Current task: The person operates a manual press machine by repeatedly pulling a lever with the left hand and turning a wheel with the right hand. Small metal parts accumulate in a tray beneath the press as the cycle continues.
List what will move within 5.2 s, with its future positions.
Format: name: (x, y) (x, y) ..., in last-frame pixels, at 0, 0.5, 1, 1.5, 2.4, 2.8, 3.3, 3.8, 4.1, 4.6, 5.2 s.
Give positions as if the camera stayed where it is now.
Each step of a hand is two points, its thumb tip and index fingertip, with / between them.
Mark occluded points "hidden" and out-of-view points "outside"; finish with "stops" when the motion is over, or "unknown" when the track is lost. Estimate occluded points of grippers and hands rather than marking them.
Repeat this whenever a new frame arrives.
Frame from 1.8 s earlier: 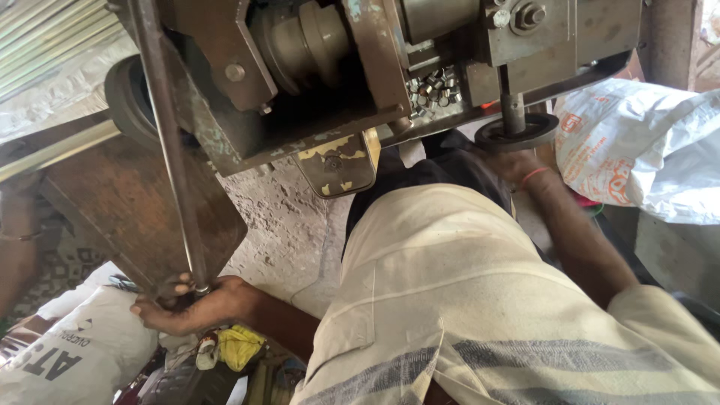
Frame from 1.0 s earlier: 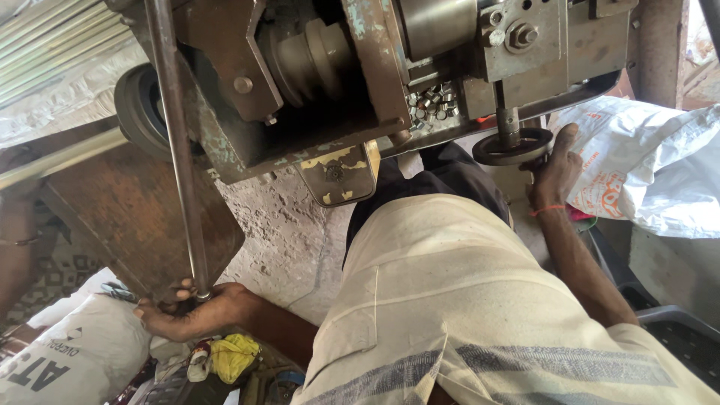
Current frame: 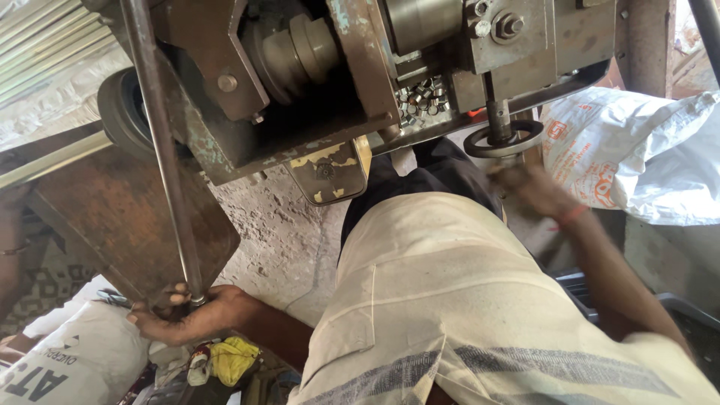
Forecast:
long steel lever: (165, 153) (165, 153) (164, 155) (167, 159) (171, 159) (167, 156) (166, 155) (167, 155) (170, 157) (182, 160) (167, 156)
left hand: (135, 321)/(138, 301) (131, 321)/(139, 302) (134, 321)/(139, 303) (135, 322)/(141, 303) (149, 325)/(153, 302) (135, 321)/(143, 304) (139, 320)/(145, 304) (138, 320)/(147, 302) (140, 319)/(150, 301) (194, 301)/(163, 313) (133, 321)/(152, 305)
right hand: (502, 171)/(495, 174) (470, 164)/(475, 162) (517, 137)/(496, 151) (573, 112)/(534, 142) (488, 158)/(485, 150) (498, 156)/(489, 153) (551, 131)/(521, 141) (571, 119)/(536, 150) (476, 155)/(481, 156) (493, 149)/(489, 145) (482, 155)/(486, 151)

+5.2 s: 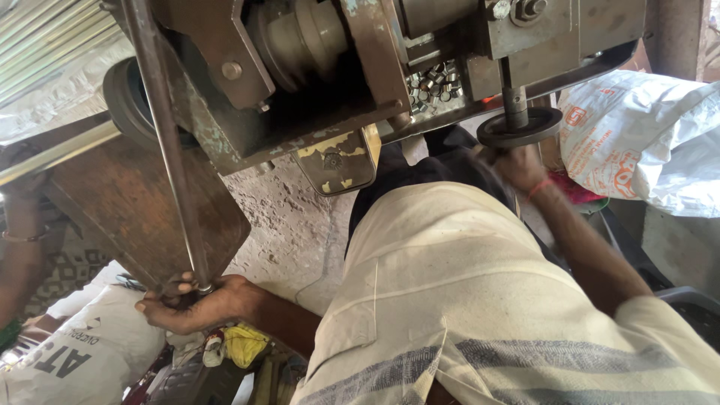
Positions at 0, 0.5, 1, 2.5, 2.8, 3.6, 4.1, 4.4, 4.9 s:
right hand: (495, 143)/(499, 139) (588, 102)/(544, 120) (486, 138)/(492, 139) (585, 110)/(543, 121) (595, 96)/(547, 123) (499, 165)/(497, 159) (516, 146)/(503, 152) (487, 145)/(485, 155) (588, 101)/(541, 119)

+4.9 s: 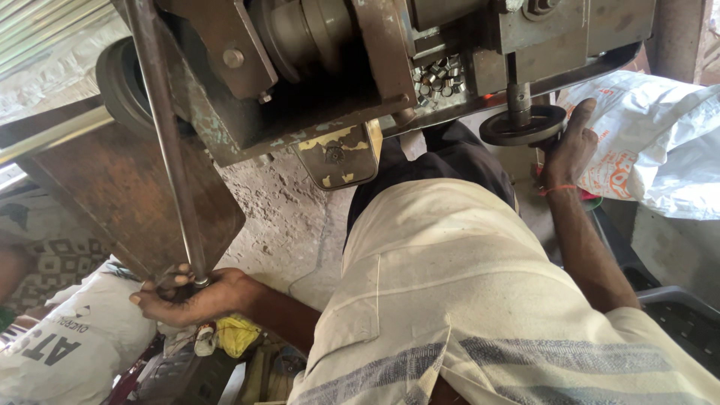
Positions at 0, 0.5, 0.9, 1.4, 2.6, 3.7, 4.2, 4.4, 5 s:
right hand: (591, 105)/(543, 121) (496, 138)/(497, 146) (507, 160)/(488, 150) (521, 147)/(516, 147) (502, 134)/(503, 139) (527, 130)/(523, 117) (592, 106)/(544, 120) (595, 100)/(547, 122) (542, 139)/(535, 140)

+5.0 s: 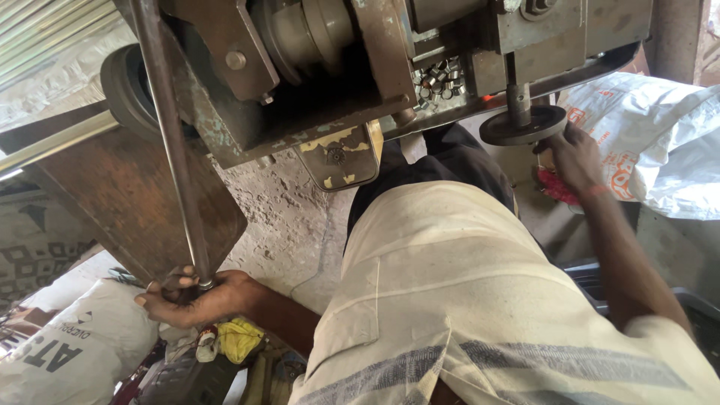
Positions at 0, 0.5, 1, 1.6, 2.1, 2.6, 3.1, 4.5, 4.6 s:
left hand: (138, 302)/(157, 288) (144, 305)/(158, 286) (134, 306)/(151, 289) (140, 303)/(160, 285) (142, 299)/(159, 286) (177, 289)/(154, 293) (139, 302)/(160, 287) (141, 305)/(155, 288) (156, 306)/(164, 284)
right hand: (541, 138)/(535, 140) (505, 142)/(508, 138) (494, 147)/(492, 144) (605, 102)/(558, 132) (525, 136)/(526, 140) (513, 138)/(513, 130) (505, 139)/(508, 131) (509, 164)/(499, 163) (505, 153)/(499, 147)

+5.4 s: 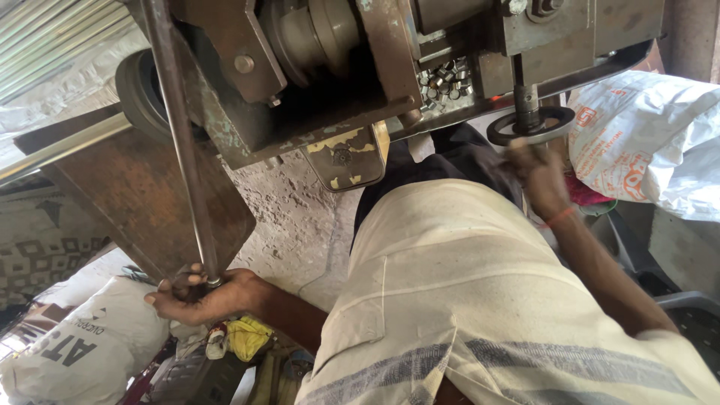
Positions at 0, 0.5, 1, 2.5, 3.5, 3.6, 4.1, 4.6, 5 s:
left hand: (147, 302)/(162, 285) (150, 302)/(166, 284) (152, 300)/(170, 284) (148, 300)/(167, 283) (150, 301)/(165, 284) (164, 308)/(168, 287) (147, 303)/(170, 286) stops
right hand: (512, 139)/(505, 145) (605, 101)/(556, 124) (499, 144)/(500, 140) (607, 111)/(556, 133) (532, 176)/(513, 166) (526, 162)/(509, 154) (534, 152)/(521, 140) (595, 118)/(555, 129) (610, 110)/(566, 145)

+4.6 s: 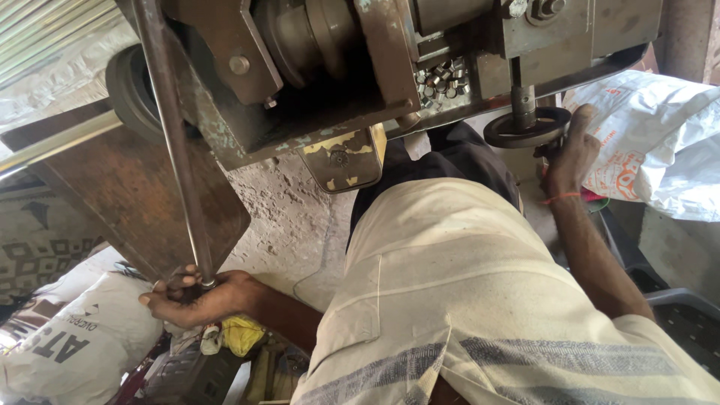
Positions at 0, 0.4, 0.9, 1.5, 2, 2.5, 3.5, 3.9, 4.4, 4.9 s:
right hand: (588, 119)/(549, 129) (604, 110)/(560, 145) (546, 143)/(536, 146) (502, 159)/(494, 150) (555, 129)/(527, 138) (609, 107)/(566, 143) (508, 148)/(511, 141) (516, 139)/(510, 134) (594, 106)/(548, 122) (488, 147)/(492, 147)

